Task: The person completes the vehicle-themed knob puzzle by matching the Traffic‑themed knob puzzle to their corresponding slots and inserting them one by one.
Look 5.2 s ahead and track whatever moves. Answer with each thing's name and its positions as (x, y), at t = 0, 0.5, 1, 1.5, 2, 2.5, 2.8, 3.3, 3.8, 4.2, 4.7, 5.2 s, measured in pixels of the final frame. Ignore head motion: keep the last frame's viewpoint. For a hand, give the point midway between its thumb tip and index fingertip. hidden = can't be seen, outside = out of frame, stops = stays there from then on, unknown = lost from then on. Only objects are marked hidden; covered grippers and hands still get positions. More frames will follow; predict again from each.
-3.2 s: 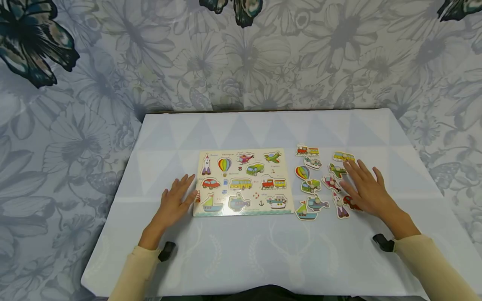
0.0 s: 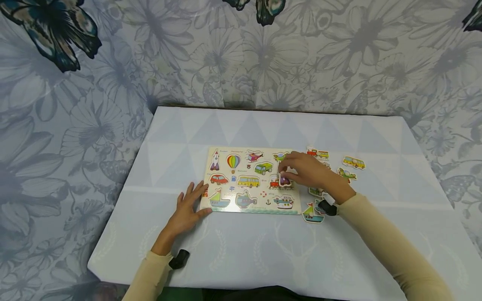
rocket puzzle piece: (284, 176) (263, 171) (242, 167) (225, 164) (214, 163) (213, 161) stops
right hand: (281, 176) (260, 171) (238, 167) (220, 165) (211, 163) (212, 161) (212, 160) (224, 152) (250, 146) (274, 145) (300, 142) (321, 149)

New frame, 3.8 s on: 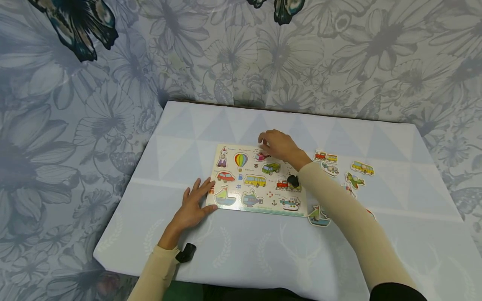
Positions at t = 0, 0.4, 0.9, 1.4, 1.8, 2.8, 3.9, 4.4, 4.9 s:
red train puzzle piece: (325, 156) (325, 156) (325, 156) (325, 156) (325, 156) (325, 156) (316, 158) (303, 168) (293, 180)
right hand: (259, 146) (283, 146) (310, 144) (331, 152) (334, 156) (327, 157) (318, 159) (306, 169) (295, 180)

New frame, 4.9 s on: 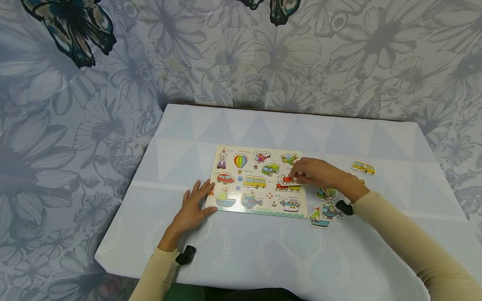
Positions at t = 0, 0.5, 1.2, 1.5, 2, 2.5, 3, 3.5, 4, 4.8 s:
right hand: (295, 181) (288, 187) (287, 189) (287, 188) (295, 181) (308, 171) (324, 170) (332, 171) (331, 173) (330, 170)

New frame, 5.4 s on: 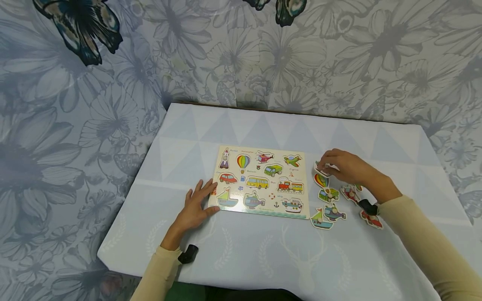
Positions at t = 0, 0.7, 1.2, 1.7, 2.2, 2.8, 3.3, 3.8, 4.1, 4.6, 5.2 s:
white ship puzzle piece: (322, 170) (309, 181) (299, 193) (292, 203) stops
right hand: (323, 172) (310, 184) (300, 198) (293, 208) (290, 212) (290, 212) (290, 212) (291, 208) (300, 200) (318, 187) (326, 185)

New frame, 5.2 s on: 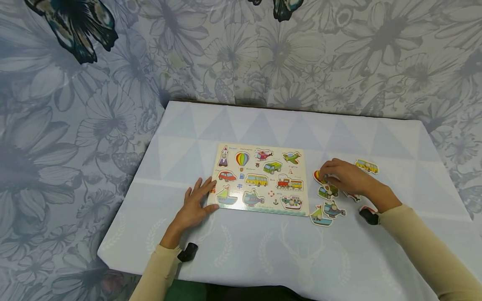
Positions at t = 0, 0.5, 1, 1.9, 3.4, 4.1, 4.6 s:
hot air balloon puzzle piece: (320, 176) (320, 176) (321, 175) (306, 167) (255, 156) (242, 159) (241, 157)
right hand: (325, 182) (324, 182) (324, 182) (308, 170) (253, 161) (240, 164) (238, 163)

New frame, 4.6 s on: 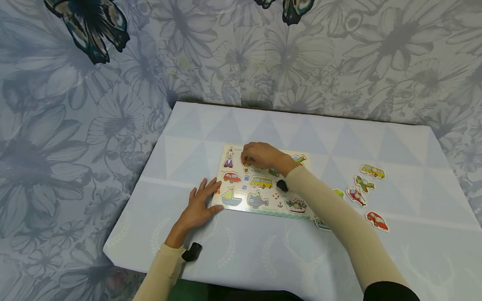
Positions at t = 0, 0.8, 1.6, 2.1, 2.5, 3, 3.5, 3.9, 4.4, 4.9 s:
right hand: (243, 165) (244, 164) (256, 160) (277, 158) (299, 161) (317, 161) (340, 168) (351, 179) (361, 184) (365, 188)

